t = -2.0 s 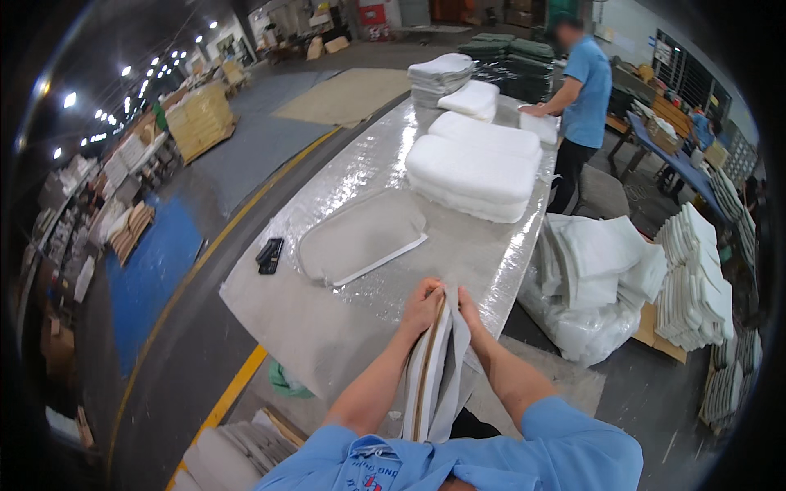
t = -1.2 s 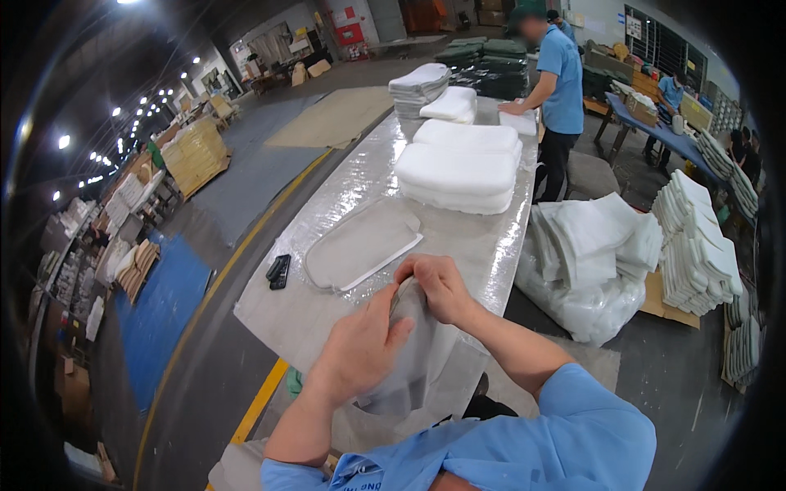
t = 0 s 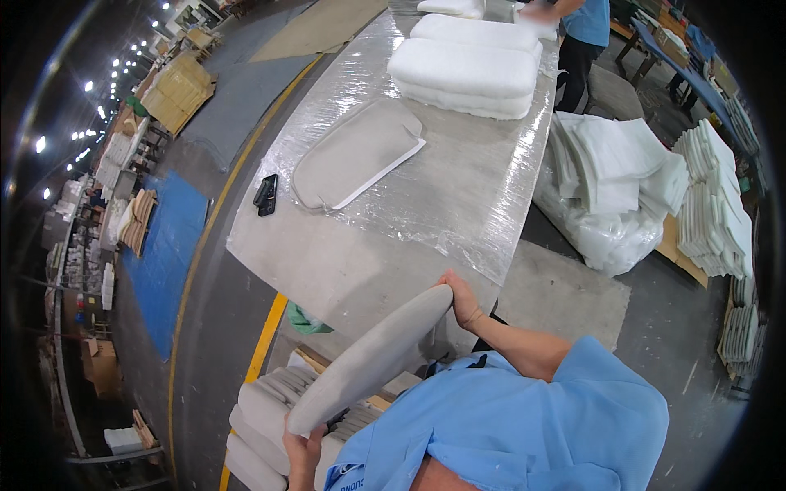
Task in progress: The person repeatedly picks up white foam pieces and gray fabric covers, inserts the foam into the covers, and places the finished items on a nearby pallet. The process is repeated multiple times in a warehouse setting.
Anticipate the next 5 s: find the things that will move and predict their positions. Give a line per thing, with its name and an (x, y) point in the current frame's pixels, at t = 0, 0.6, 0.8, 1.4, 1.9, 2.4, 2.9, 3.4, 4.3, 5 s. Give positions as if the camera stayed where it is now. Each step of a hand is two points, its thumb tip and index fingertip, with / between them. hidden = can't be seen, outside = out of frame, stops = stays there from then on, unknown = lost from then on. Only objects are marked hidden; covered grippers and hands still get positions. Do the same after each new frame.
gray fabric-covered cushion panel: (371, 358) (445, 351) (450, 351) (455, 346) (453, 339) (440, 337) (424, 240) (440, 352) (450, 357) (448, 350)
left hand: (325, 426)/(305, 407) (398, 368)/(400, 356) (417, 344)/(410, 327) (426, 304)/(415, 313) (423, 302)/(414, 303) (363, 367)/(371, 369) (389, 342)/(400, 328) (407, 337)/(404, 339) (405, 323)/(398, 331) (387, 387)/(384, 384)
right hand: (449, 270)/(437, 290) (496, 296)/(501, 305) (482, 304)/(491, 302) (466, 281)/(470, 281) (464, 275)/(469, 274) (515, 305)/(512, 301) (473, 288)/(480, 237) (456, 373)/(428, 364) (423, 313)/(431, 310) (493, 307)/(506, 298)

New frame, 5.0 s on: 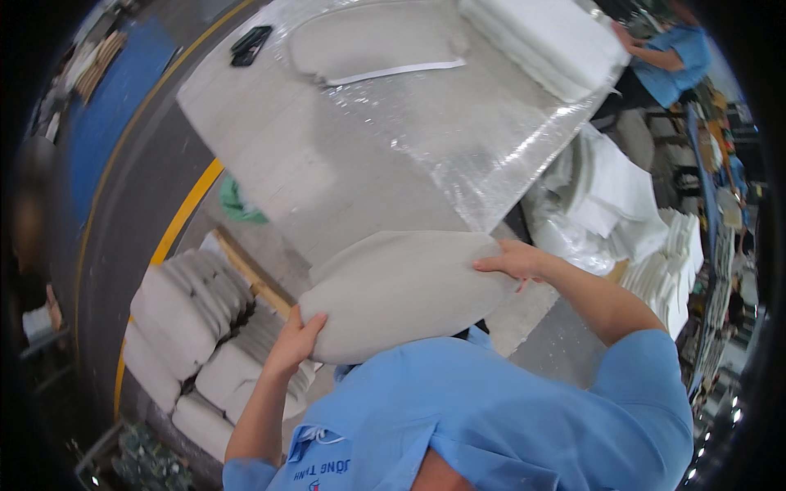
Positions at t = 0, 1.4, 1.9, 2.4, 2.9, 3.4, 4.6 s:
gray fabric-covered cushion panel: (403, 292) (399, 206) (374, 205) (388, 212) (388, 204) (387, 199) (368, 204)
left hand: (321, 314)/(313, 306) (267, 109)/(293, 109) (316, 75)/(356, 72) (372, 116)/(368, 88) (331, 101)/(343, 103) (332, 92)/(342, 92) (349, 69)/(363, 90)
right hand: (472, 266)/(479, 259) (480, 294)/(500, 277) (412, 275)/(413, 266) (366, 95)/(354, 84) (345, 93)/(339, 89) (349, 86)/(346, 83) (452, 188)/(440, 180)

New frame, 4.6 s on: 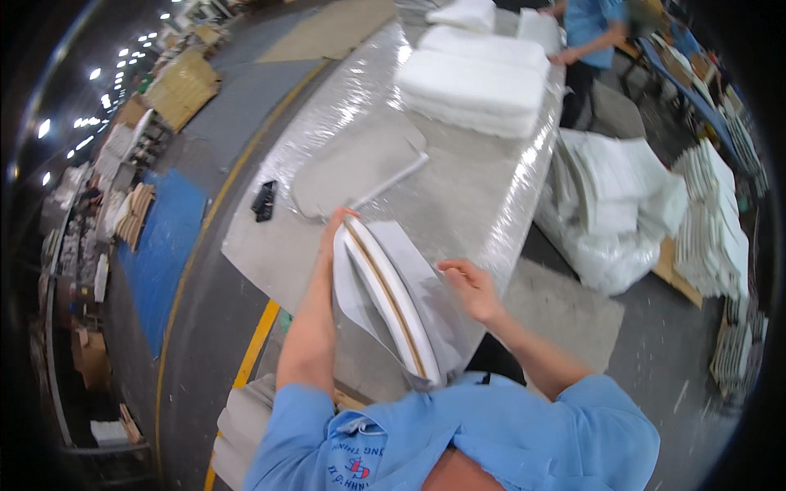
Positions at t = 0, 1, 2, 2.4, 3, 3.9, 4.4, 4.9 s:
gray fabric-covered cushion panel: (393, 304) (411, 331) (418, 342) (402, 338) (391, 292) (476, 331) (481, 356) (460, 350)
left hand: (340, 205)/(359, 217) (309, 365)/(319, 358) (301, 340)/(333, 339) (303, 340)/(319, 329) (357, 263)/(376, 263) (474, 305)/(463, 307) (475, 306)/(466, 312) (452, 312)/(439, 315)
right hand: (447, 272)/(437, 268) (504, 269)/(483, 274) (499, 294)/(493, 298) (420, 353)/(409, 322) (438, 310)/(433, 278) (512, 314)/(494, 308) (505, 314)/(488, 313) (483, 322)/(470, 328)

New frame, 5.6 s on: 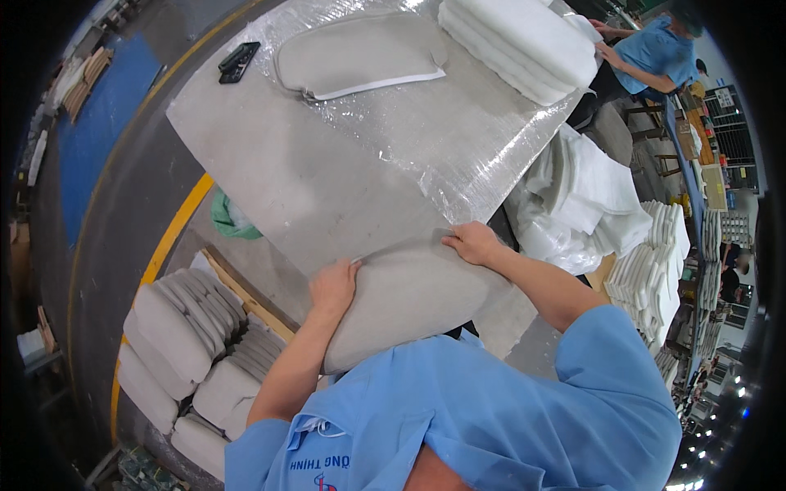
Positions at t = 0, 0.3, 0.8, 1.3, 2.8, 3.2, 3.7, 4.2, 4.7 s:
gray fabric-covered cushion panel: (411, 295) (410, 293) (400, 294) (430, 214) (395, 262) (381, 268) (249, 273) (280, 345) (246, 425)
left hand: (358, 263)/(346, 270) (358, 256)/(345, 264) (320, 299)/(323, 302) (342, 281)/(349, 273) (342, 259)/(334, 255) (294, 312)/(308, 300) (256, 351)/(242, 310) (247, 383)/(249, 352) (289, 471)/(284, 454)
right hand: (441, 240)/(451, 238) (439, 236)/(452, 236) (491, 253)/(499, 243) (476, 252)/(480, 205) (429, 231)/(425, 221) (455, 207)/(453, 207) (430, 224)/(390, 195) (296, 324)/(290, 309) (248, 420)/(249, 410)

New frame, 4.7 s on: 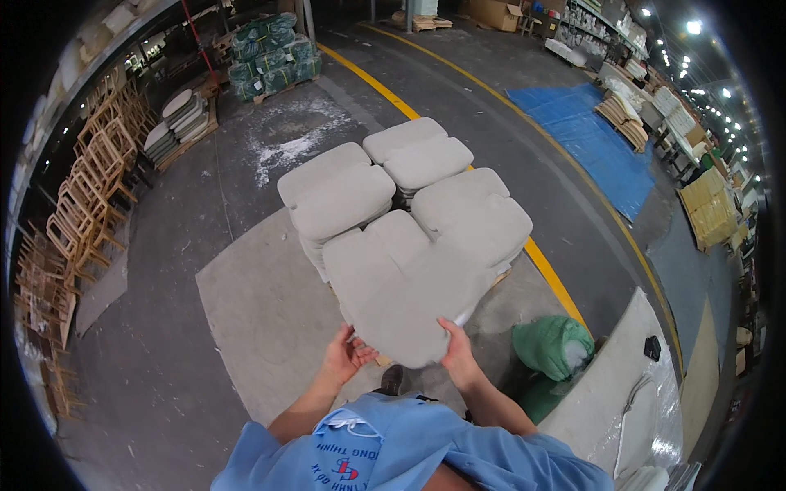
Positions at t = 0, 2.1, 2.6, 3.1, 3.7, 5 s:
white foam-padded panel: outside outside outside outside outside (553, 449)
right hand: (440, 317)/(432, 311) (526, 471)/(518, 470) outside outside outside (573, 484)/(580, 482)

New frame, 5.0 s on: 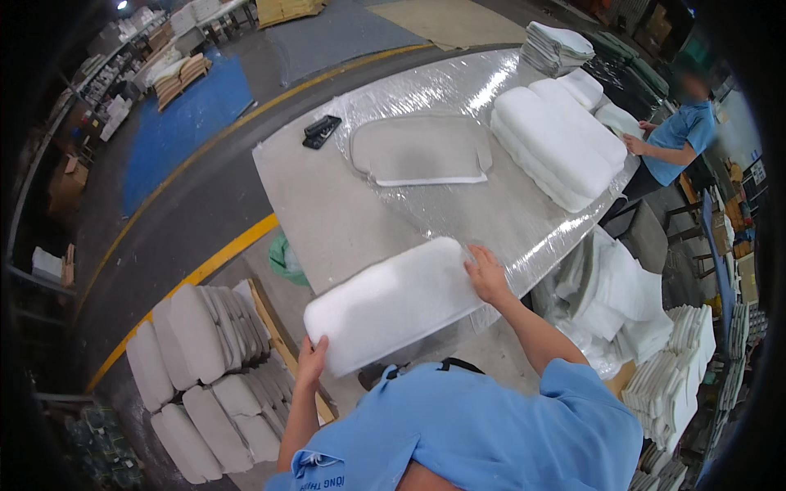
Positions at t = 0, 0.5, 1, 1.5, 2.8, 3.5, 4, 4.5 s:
white foam-padded panel: (393, 304) (392, 294) (403, 301) (387, 311) (398, 338) stops
gray fabric cover: (420, 150) (420, 150) (420, 150) (419, 151) (386, 219) (385, 237) (375, 226) (398, 238)
left hand: (322, 330)/(312, 327) (284, 308)/(296, 311) (359, 323)/(345, 296) (385, 346)/(377, 312) (343, 243)/(342, 225) (297, 237)/(291, 227) (300, 234)/(303, 228) (317, 270)/(319, 252)
right hand: (462, 262)/(467, 243) (485, 245)/(470, 255) (482, 263)/(474, 275) (374, 179)/(385, 177) (411, 207)/(388, 173) (449, 191)/(442, 174) (410, 187)/(410, 188) (452, 207)/(450, 207)

